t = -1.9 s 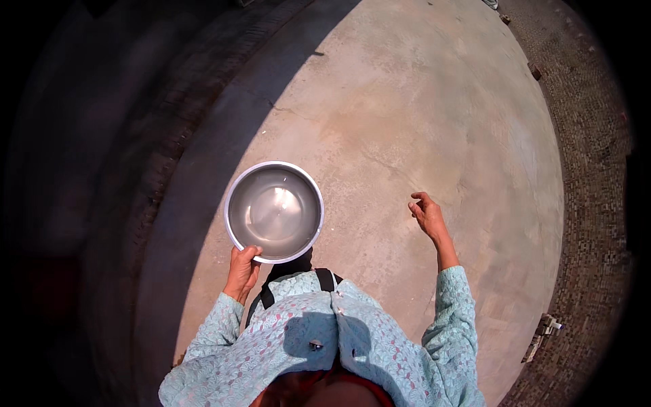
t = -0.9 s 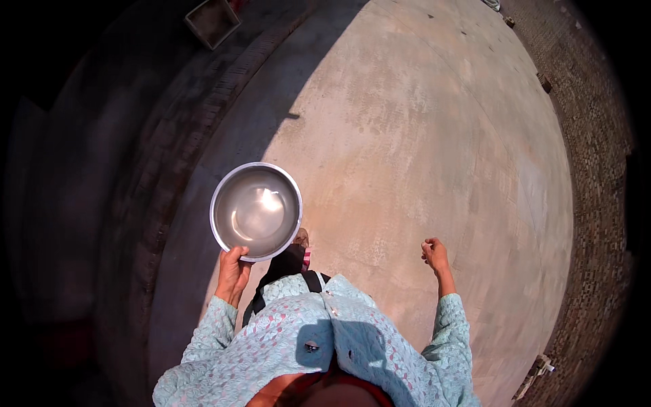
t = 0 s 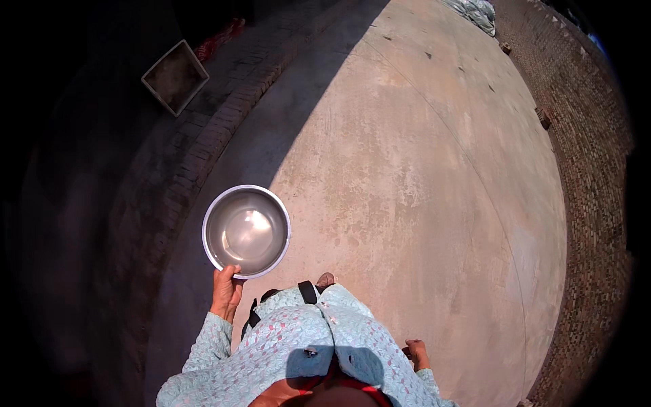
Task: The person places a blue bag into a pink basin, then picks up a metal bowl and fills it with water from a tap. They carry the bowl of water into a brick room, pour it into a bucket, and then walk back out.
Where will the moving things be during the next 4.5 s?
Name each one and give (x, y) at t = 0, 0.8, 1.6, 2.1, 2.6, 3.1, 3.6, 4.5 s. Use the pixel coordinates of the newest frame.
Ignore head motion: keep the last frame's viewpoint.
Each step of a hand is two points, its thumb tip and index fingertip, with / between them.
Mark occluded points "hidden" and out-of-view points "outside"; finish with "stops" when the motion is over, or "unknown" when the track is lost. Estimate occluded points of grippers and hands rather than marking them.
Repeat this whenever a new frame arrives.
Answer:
round metal bowl: (246, 232) (312, 90) (347, 38) (350, 20) (358, 5) outside outside outside
left hand: (238, 265)/(237, 251) (301, 104)/(301, 102) (341, 41)/(340, 42) (346, 23)/(344, 24) (356, 6)/(354, 6) outside outside outside
right hand: (407, 336)/(407, 338) (413, 174)/(415, 179) (416, 64)/(418, 68) (420, 86)/(421, 90) (415, 30)/(416, 33) (412, 33)/(413, 36) (411, 22)/(412, 24) (408, 20)/(408, 22)

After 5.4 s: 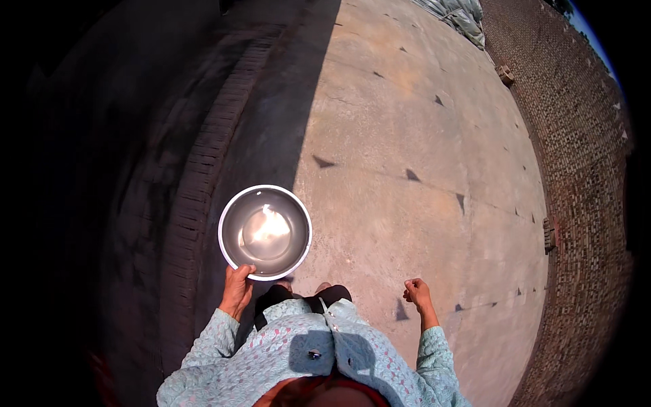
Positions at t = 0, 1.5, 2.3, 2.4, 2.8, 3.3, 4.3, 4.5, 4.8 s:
round metal bowl: (264, 232) (314, 27) (323, 1) outside outside outside outside stops
left hand: (253, 267)/(252, 255) (311, 33)/(308, 32) (318, 4)/(318, 4) (317, 0)/(317, 0) outside outside outside stops
right hand: (406, 281)/(407, 283) (417, 118)/(418, 123) (398, 41)/(399, 45) (397, 46)/(397, 50) (388, 23)/(388, 26) outside outside outside outside

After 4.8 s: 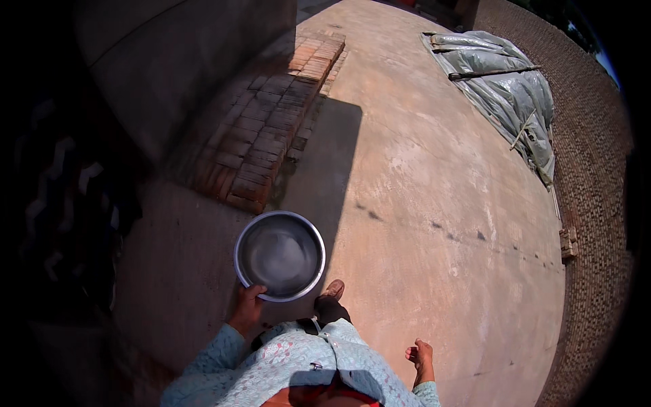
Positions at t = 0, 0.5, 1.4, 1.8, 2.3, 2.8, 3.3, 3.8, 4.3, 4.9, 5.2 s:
round metal bowl: (280, 256) (308, 162) (337, 77) (346, 64) (354, 42) (354, 30) (359, 24) (360, 14) (360, 11) (356, 3) (352, 4)
left hand: (261, 286)/(262, 274) (297, 185)/(297, 178) (332, 85)/(330, 83) (341, 69)/(340, 68) (350, 44)/(349, 45) (353, 32)/(351, 32) (358, 25)/(356, 25) (361, 15)/(359, 16) (360, 12)/(359, 12) (359, 4)/(356, 5) (355, 5)/(353, 5)
right hand: (418, 337)/(415, 340) (432, 216)/(432, 218) (428, 164)/(429, 167) (420, 80)/(421, 82) (422, 98)/(423, 101) (417, 61)/(417, 64) (409, 46)/(409, 49) (411, 42)/(411, 44) (398, 19)/(399, 22) (401, 23)/(401, 24) (378, 3)/(378, 5)

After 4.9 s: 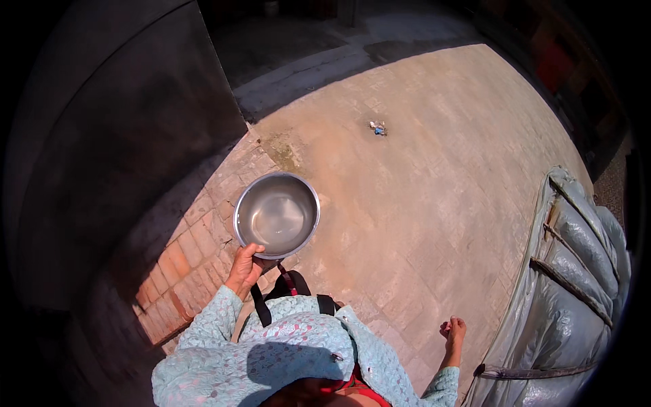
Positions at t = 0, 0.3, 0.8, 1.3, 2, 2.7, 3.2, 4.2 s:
round metal bowl: (277, 216) (301, 182) (309, 118) (306, 76) (295, 44) (291, 26) (285, 16) (275, 3)
left hand: (263, 247)/(267, 235) (288, 209)/(289, 200) (303, 137)/(301, 133) (308, 87)/(305, 86) (296, 49)/(293, 48) (294, 29)/(290, 30) (287, 18)/(285, 19) (275, 3)/(274, 4)
right hand: (453, 317)/(451, 319) (458, 183)/(457, 183) (449, 181)/(449, 187) (432, 97)/(432, 101) (386, 62)/(387, 66) (352, 17)/(352, 21) (361, 25)/(360, 29) (328, 2)/(331, 6)

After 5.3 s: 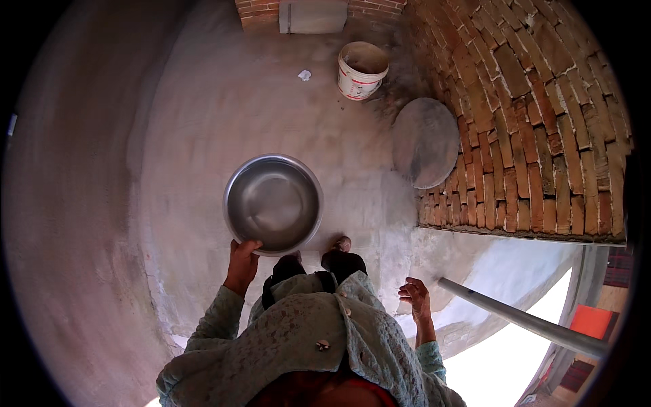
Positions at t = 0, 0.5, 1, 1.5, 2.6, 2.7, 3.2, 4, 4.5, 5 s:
round metal bowl: (274, 205) (313, 96) (324, 64) (331, 48) (321, 30) (317, 32) (306, 45) (278, 73) (274, 77) (273, 76)
left hand: (255, 242)/(256, 228) (302, 125)/(300, 117) (311, 75)/(308, 72) (319, 53)/(317, 54) (316, 37)/(312, 37) (312, 39)/(308, 38) (301, 50)/(295, 50) (284, 75)/(276, 80) stops
right hand: (410, 284)/(408, 279) (449, 184)/(444, 185) (448, 143)/(445, 147) (436, 137)/(433, 143) (438, 111)/(434, 115) (435, 104)/(432, 108) (406, 86)/(402, 92) (368, 76)/(370, 87) (377, 76)/(381, 81) (373, 63)/(380, 64)

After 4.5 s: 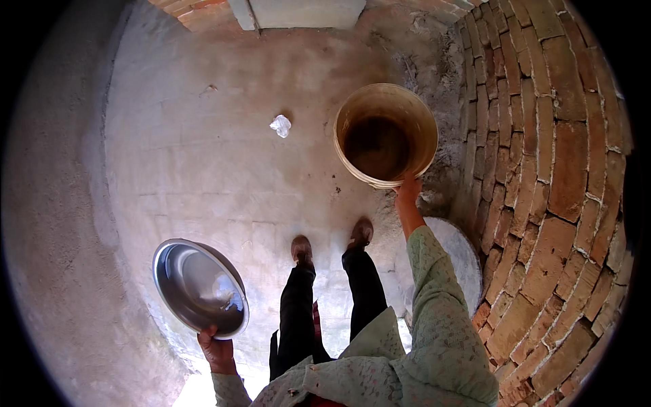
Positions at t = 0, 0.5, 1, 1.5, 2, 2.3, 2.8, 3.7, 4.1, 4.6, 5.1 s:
round metal bowl: (200, 288) (199, 291) (187, 305) (150, 337) (115, 309) (79, 277) (41, 230) (28, 116) hidden hidden hidden
stained white plastic bucket: (386, 136) (368, 149) (356, 142) (365, 166) (309, 93) (213, 50) (97, 63) (90, 12) hidden hidden hidden
left hand: (212, 329)/(205, 306) (211, 329)/(206, 308) (202, 344)/(196, 323) (178, 375)/(166, 356) (135, 346)/(129, 333) (93, 310)/(90, 299) (44, 252)/(47, 244) (23, 131)/(27, 128) unknown
right hand: (404, 172)/(410, 173) (402, 159)/(415, 152) (393, 147)/(400, 143) (424, 150)/(420, 143) (412, 49)/(407, 46) outside (100, 28)/(111, 26) unknown

